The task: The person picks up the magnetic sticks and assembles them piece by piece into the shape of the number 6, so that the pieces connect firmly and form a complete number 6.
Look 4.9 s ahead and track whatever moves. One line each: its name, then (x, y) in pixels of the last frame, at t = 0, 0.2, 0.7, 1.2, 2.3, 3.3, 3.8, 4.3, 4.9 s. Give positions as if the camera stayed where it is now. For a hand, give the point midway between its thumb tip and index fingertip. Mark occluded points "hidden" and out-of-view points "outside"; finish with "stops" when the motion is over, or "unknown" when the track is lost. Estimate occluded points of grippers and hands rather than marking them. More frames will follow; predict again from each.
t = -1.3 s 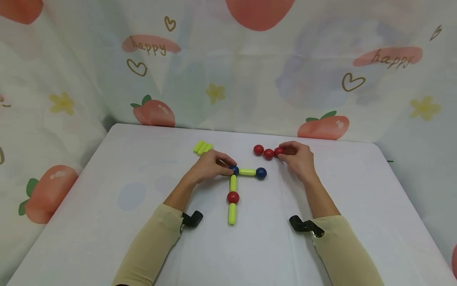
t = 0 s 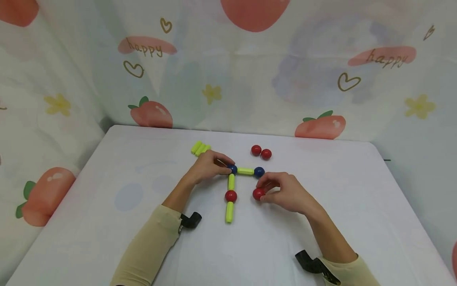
red magnetic ball: (258, 194) (252, 203) (243, 217) (234, 228) (228, 229) stops
left hand: (240, 167) (241, 167) (241, 167) (241, 167) (241, 167) (241, 167) (240, 166) (239, 166) (230, 157)
right hand: (266, 192) (260, 203) (250, 217) (241, 227) (234, 228) (241, 215) (265, 169) stops

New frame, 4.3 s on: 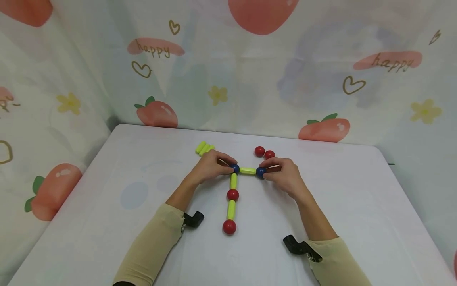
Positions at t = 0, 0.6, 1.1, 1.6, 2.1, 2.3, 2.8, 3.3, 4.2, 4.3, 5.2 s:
lime green magnetic stick: (209, 149) (209, 149) (209, 149) (213, 150) (214, 152) (214, 151) (219, 155) (222, 158) (253, 190) (254, 192) (250, 197)
left hand: (243, 167) (233, 158) (218, 147) (222, 151) (223, 152) (224, 150) (229, 155) (233, 158) (263, 190) (264, 192) (262, 197)

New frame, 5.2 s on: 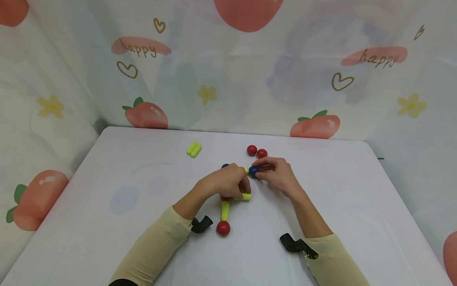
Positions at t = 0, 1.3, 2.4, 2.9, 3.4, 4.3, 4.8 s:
left hand: (254, 196) (253, 195) (238, 168) (238, 168) (232, 164) (207, 148) (208, 149)

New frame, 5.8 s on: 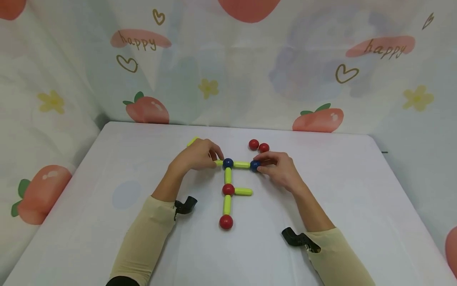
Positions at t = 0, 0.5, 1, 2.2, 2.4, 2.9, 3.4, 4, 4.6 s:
lime green magnetic stick: (217, 163) (236, 177) (249, 201) (244, 223) stops
left hand: (227, 162) (247, 178) (259, 202) (258, 223) (258, 223) (258, 216) (243, 165) (239, 163) (238, 162)
right hand: (264, 163) (265, 163) (265, 163) (265, 163) (265, 163) (265, 163) (265, 163) (265, 161) (272, 147)

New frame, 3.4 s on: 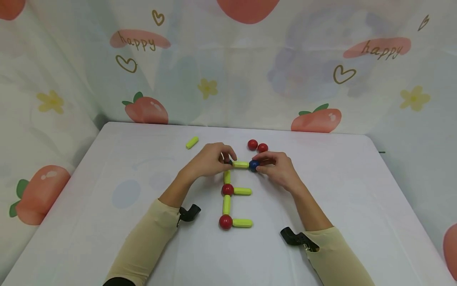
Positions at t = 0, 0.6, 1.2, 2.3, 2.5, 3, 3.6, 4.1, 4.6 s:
red magnetic ball: (263, 148) (263, 148) (263, 148) (263, 173) (260, 179) (258, 187) stops
right hand: (263, 163) (264, 161) (271, 147) (271, 172) (268, 178) (262, 188) (261, 190) (260, 190) (260, 183)

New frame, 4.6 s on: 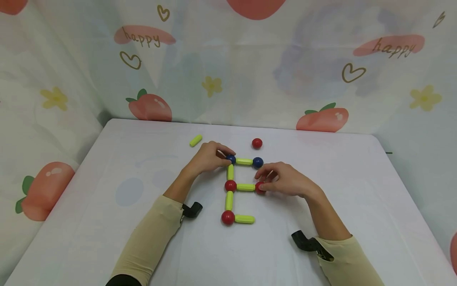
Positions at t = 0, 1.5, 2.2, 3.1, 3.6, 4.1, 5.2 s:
lime green magnetic stick: (196, 141) (197, 139) (200, 143) (232, 169) (250, 191) (260, 202) (262, 201)
left hand: (241, 159) (207, 137) (208, 141) (241, 166) (259, 187) (268, 199) (270, 200)
right hand: (265, 183) (266, 161) stops

